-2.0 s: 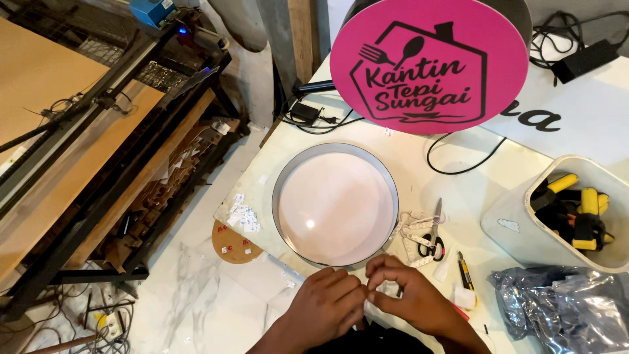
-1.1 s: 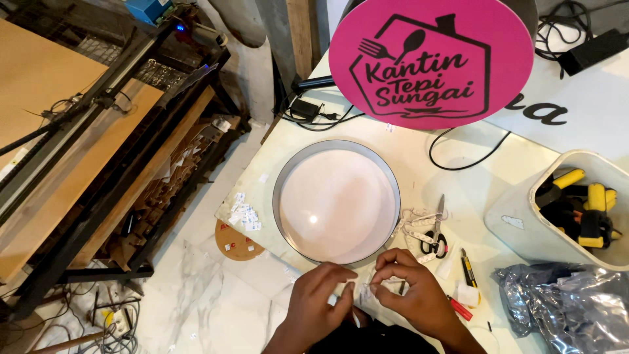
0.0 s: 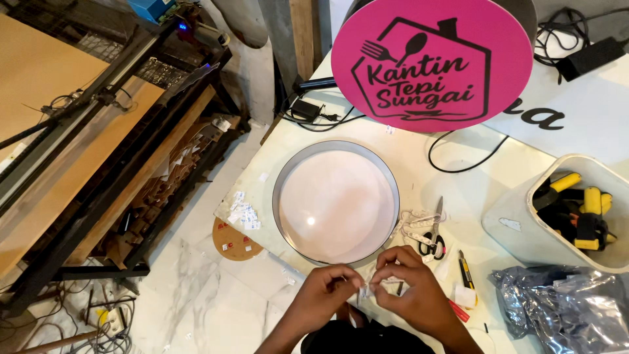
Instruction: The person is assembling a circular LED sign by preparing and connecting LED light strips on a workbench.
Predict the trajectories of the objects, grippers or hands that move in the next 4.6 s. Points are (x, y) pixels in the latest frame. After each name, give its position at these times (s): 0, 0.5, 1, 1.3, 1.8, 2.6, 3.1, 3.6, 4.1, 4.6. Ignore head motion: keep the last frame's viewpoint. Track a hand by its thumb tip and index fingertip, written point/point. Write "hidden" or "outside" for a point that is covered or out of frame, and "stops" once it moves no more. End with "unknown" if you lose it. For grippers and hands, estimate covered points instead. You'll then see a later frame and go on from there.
white LED strip with thin wires: (366, 292) (370, 296) (367, 297) (373, 291) (369, 294) (369, 293) (366, 293) (371, 293) (370, 296) (373, 282)
left hand: (360, 282)/(360, 286) (363, 296)/(363, 284) (360, 291)/(362, 294) (356, 279)/(355, 275) (362, 290)/(362, 283) (360, 286)/(359, 277) (357, 284)/(357, 288) (361, 305)/(361, 282) (361, 289)/(362, 288) (362, 277)/(366, 276)

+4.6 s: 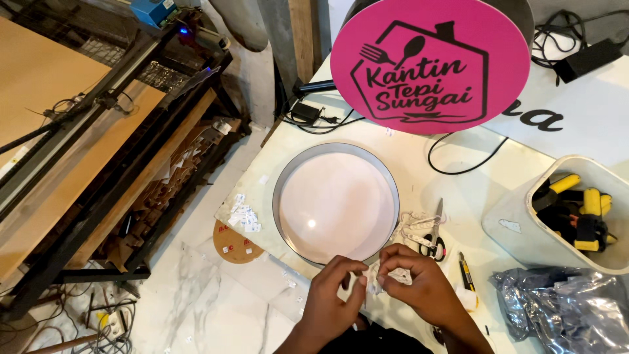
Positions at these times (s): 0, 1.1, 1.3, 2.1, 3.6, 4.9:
white LED strip with thin wires: (374, 281) (374, 285) (375, 283) (372, 270) (376, 259) (377, 259)
left hand: (363, 277)/(366, 275) (375, 275)/(373, 275) (368, 272)/(367, 278) (353, 257)/(344, 279) (344, 252)/(354, 258) (356, 250)/(356, 257)
right hand: (380, 283)/(379, 281) (377, 279)/(378, 281) (377, 277)/(377, 279) (370, 275)/(364, 275) (371, 267)/(369, 267) (398, 255)/(392, 256)

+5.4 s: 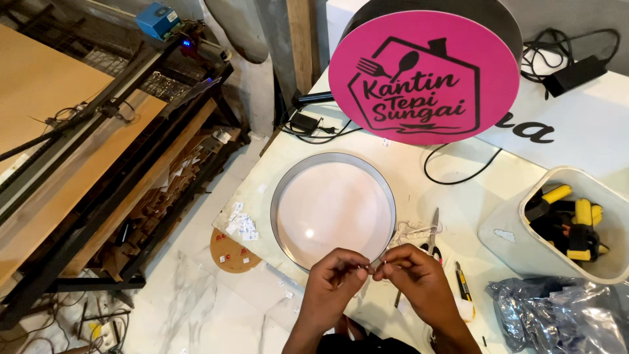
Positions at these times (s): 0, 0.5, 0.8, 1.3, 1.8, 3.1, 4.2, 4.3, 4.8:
white LED strip with thin wires: (374, 268) (375, 271) (376, 271) (376, 271) (379, 271) (381, 280) (383, 280) (377, 276) (368, 269)
left hand: (365, 269)/(364, 262) (370, 271)/(366, 268) (372, 270)/(368, 265) (372, 271)/(373, 259) (376, 270)/(379, 264) (372, 277)/(375, 265) (368, 275)/(366, 280) (366, 269)/(364, 276) (355, 267)/(358, 268)
right hand: (385, 268)/(383, 263) (382, 270)/(379, 269) (380, 274)/(377, 267) (382, 276)/(381, 269) (382, 273)/(380, 269) (384, 267)/(378, 272) (377, 261)/(370, 265) (377, 263)/(370, 255) (374, 273)/(366, 252)

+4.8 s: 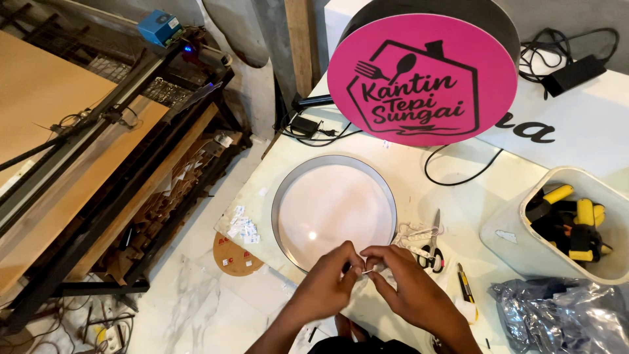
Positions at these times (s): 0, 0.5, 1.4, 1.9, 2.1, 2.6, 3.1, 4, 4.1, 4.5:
white LED strip with thin wires: (367, 271) (362, 272) (366, 281) (371, 290) (375, 287) (381, 280) (382, 271) (381, 288) (382, 290) (386, 299)
left hand: (353, 269)/(356, 271) (358, 271)/(352, 270) (363, 271)/(362, 276) (367, 269)/(369, 275) (368, 268)/(371, 275) (374, 268)/(376, 275) (372, 270)/(375, 276) (363, 268)/(370, 263) (364, 269)/(375, 266) (372, 278)/(378, 280)
right hand: (373, 275)/(364, 255) (369, 272)/(367, 265) (373, 274)/(373, 272) (380, 273)/(376, 270) (381, 272)/(377, 271) (387, 266)/(384, 266) (384, 273)/(373, 252) (387, 281)/(394, 286) (389, 282)/(395, 287) (384, 292)/(395, 293)

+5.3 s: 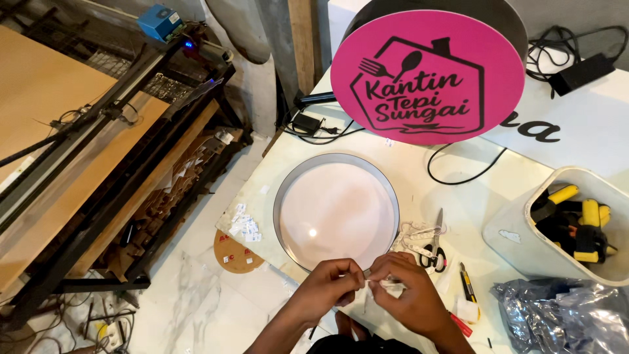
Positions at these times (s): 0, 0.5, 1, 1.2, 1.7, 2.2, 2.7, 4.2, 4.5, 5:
left hand: (361, 279)/(360, 284) (358, 281)/(363, 275) (362, 279)/(363, 284) (361, 273)/(365, 276) (372, 276)/(366, 273) (366, 280)/(366, 284) (367, 275)/(366, 272) (354, 285)/(353, 293) (352, 264)/(349, 282) (360, 284)/(369, 281)
right hand: (370, 281)/(373, 284) (377, 280)/(380, 286) (374, 288)/(376, 287) (379, 280)/(380, 282) (381, 281)/(384, 285) (380, 287)/(380, 286) (385, 280)/(383, 282) (372, 295)/(365, 285) (377, 288)/(367, 276) (375, 294)/(368, 283)

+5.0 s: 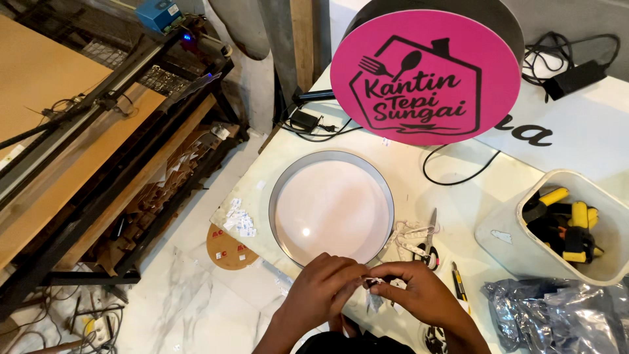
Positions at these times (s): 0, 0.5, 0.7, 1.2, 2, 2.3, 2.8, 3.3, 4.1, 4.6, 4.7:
white LED strip with thin wires: (372, 286) (370, 287) (372, 279) (368, 267) (361, 274) stops
left hand: (356, 278)/(365, 276) (350, 277)/(351, 280) (345, 266)/(346, 279) (358, 271)/(359, 269) (354, 271)/(354, 274) (356, 276)/(353, 285) (357, 281)/(351, 286) (358, 277)/(351, 285) (355, 280)/(353, 285) (359, 276)/(352, 281) (360, 278)/(353, 282)
right hand: (370, 289)/(363, 279) (373, 290)/(362, 277) (375, 280)/(365, 269) (377, 269)/(375, 259) (368, 270)/(366, 268) (369, 271)/(366, 271) (366, 276)/(363, 274) (369, 278)/(360, 267) (366, 283)/(360, 264) (365, 280)/(359, 267) (364, 282)/(357, 270)

